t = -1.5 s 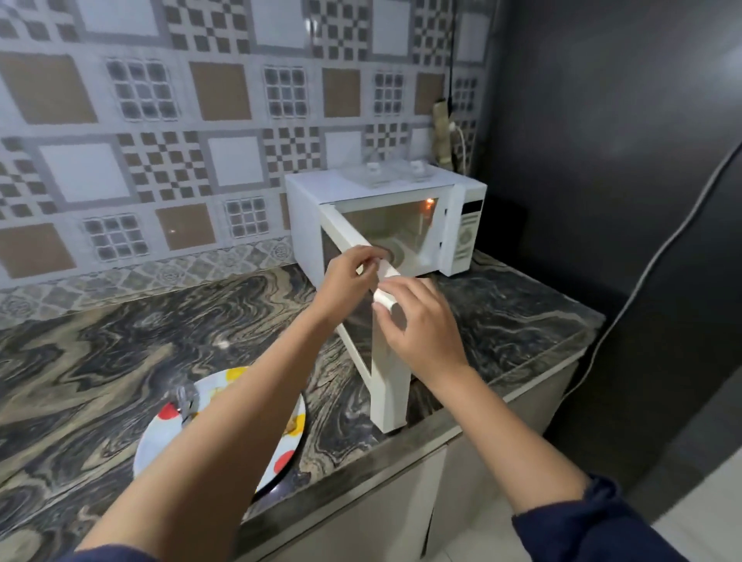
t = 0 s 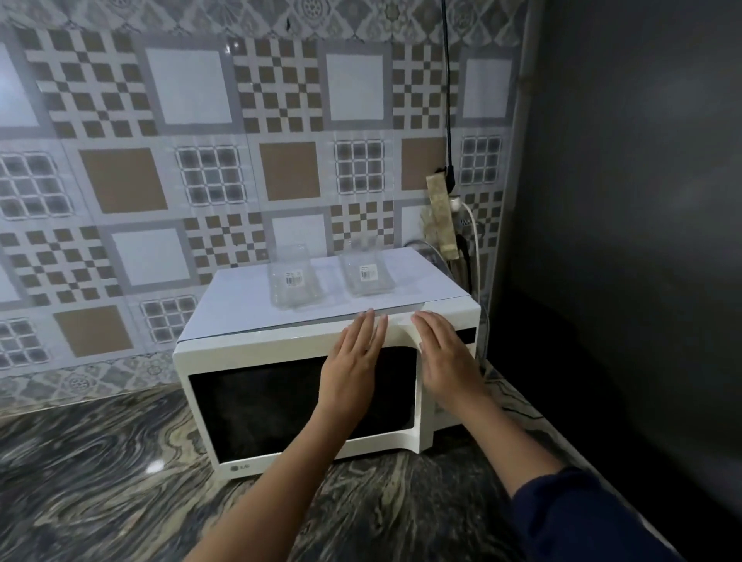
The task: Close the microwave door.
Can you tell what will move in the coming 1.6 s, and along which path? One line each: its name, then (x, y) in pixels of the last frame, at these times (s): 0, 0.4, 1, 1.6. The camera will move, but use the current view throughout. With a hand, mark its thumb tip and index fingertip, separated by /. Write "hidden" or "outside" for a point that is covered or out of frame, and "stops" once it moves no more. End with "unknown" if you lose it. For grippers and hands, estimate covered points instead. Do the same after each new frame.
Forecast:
white microwave door with dark window: (304, 400) (319, 396) (329, 393) (321, 391)
left hand: (364, 360)/(378, 317) (428, 376)/(408, 353) (425, 367)/(431, 384) (424, 366)/(426, 377)
right hand: (423, 343)/(415, 318) (430, 342)/(439, 290) (426, 324)/(437, 309) (423, 325)/(436, 313)

